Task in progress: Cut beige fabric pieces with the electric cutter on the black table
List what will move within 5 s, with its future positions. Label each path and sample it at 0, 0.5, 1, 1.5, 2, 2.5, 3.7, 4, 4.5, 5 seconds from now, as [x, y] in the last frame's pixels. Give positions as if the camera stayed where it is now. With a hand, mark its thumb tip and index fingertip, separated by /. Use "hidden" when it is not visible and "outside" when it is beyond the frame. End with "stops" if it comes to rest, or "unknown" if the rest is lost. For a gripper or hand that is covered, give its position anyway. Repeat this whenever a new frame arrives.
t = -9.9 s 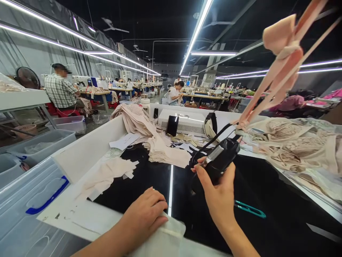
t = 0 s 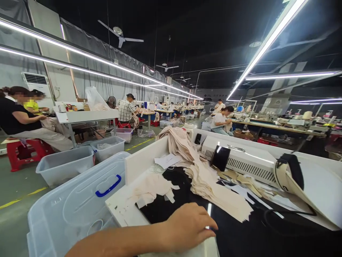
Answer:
black electric cutter: hidden hidden outside outside [306, 226] [307, 226] [301, 226] [304, 227] [301, 226] [296, 224]
beige fabric piece: [200, 248] [180, 239] [191, 256] [183, 245] [183, 249] [182, 246] [179, 244] stops
left hand: [218, 239]/[217, 232] outside outside outside outside outside outside outside outside outside

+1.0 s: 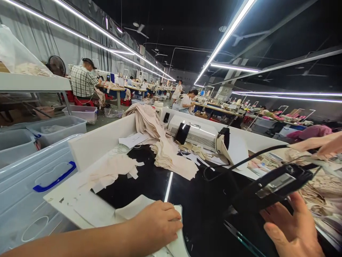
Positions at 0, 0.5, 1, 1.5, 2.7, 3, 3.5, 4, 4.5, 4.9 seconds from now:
black electric cutter: [270, 188] [252, 185] [229, 179] [230, 180] [226, 181] [228, 181] [226, 181] [224, 180] [217, 179] [241, 189]
beige fabric piece: [150, 218] [145, 210] [144, 214] [143, 212] [140, 212] [140, 212] [139, 212] [139, 212] [138, 212] [134, 202]
left hand: [179, 237]/[180, 230] [183, 230]/[177, 225] [185, 236]/[185, 224] [185, 236]/[185, 224] [182, 231]/[181, 224] [182, 231]/[182, 224] [182, 232]/[181, 224] [183, 233]/[180, 224] [182, 233]/[179, 225] [171, 216]/[173, 209]
right hand: [259, 211]/[287, 192] [233, 184]/[243, 169] [215, 177]/[218, 170] [216, 178]/[218, 170] [213, 181]/[215, 171] [216, 180]/[217, 170] [211, 178]/[214, 170] [209, 178]/[213, 169] [203, 178]/[207, 172] [217, 186]/[225, 181]

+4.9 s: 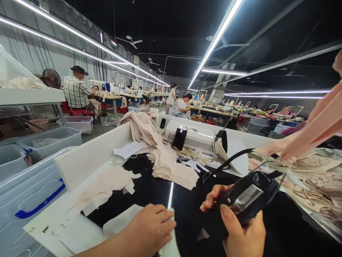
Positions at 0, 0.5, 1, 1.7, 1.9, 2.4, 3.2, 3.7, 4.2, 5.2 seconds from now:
black electric cutter: [246, 201] [253, 217] [257, 225] [264, 242] [262, 241] [264, 243] [258, 234] [263, 243] [265, 244] [234, 218]
beige fabric piece: [131, 222] [140, 219] stops
left hand: [174, 235]/[175, 227] [173, 252]/[177, 247] outside outside outside outside outside outside [177, 252]/outside [177, 251]/outside
right hand: [220, 199]/[227, 192] [226, 209]/[236, 199] [229, 219]/[237, 204] [230, 236]/[238, 216] [229, 235]/[236, 215] [230, 237]/[238, 217] [227, 226]/[237, 211] [229, 234]/[238, 216] [229, 233]/[239, 218] [208, 211]/[220, 201]

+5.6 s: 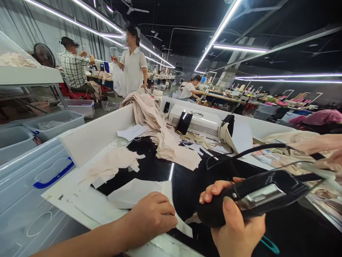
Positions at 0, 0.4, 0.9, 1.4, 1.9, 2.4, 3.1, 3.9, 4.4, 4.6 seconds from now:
black electric cutter: [252, 200] [253, 203] [246, 206] [251, 210] [243, 177] [232, 174] [219, 172] [219, 183] [233, 183] [236, 185]
beige fabric piece: [144, 194] [144, 193] [144, 194] [144, 193] [165, 203] [153, 215] [152, 214] [148, 219] [152, 223] [154, 217]
left hand: [176, 218]/[172, 226] [176, 218]/[174, 226] [177, 220]/[174, 226] [177, 221]/[175, 227] [162, 212]/[161, 217] [170, 212]/[184, 196] [170, 217]/[181, 203] [169, 223]/[187, 201] [160, 210]/[163, 204] [156, 209]/[160, 213]
right hand: [222, 190]/[235, 183] [222, 192]/[234, 184] [216, 197]/[227, 186] [220, 200]/[232, 190] [220, 171]/[232, 168] [211, 171]/[222, 170] [200, 171]/[210, 165] [196, 182]/[208, 174] [208, 178]/[220, 171] [213, 178]/[223, 172]

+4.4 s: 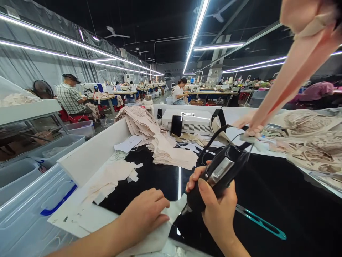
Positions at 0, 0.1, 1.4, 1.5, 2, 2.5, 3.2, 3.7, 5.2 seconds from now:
black electric cutter: [218, 175] [221, 176] [226, 178] [216, 168] [191, 155] [190, 159] [196, 164] [205, 168] [239, 191]
beige fabric piece: [158, 232] [159, 225] [157, 224] [157, 224] [157, 222] [156, 223] [157, 225] [164, 224] [152, 215]
left hand: [165, 217]/[166, 210] [160, 216]/[164, 220] [162, 202]/[166, 205] [162, 202]/[166, 205] [163, 204]/[168, 206] [162, 202]/[167, 205] [161, 206]/[166, 207] [165, 215]/[167, 218] [172, 226]/[177, 226]
right hand: [196, 174]/[206, 166] [200, 174]/[209, 166] [205, 177]/[214, 164] [196, 167]/[206, 157] [175, 157]/[185, 151] [174, 159]/[183, 153] [179, 164]/[189, 158] [184, 169]/[193, 161] [209, 189]/[218, 177]

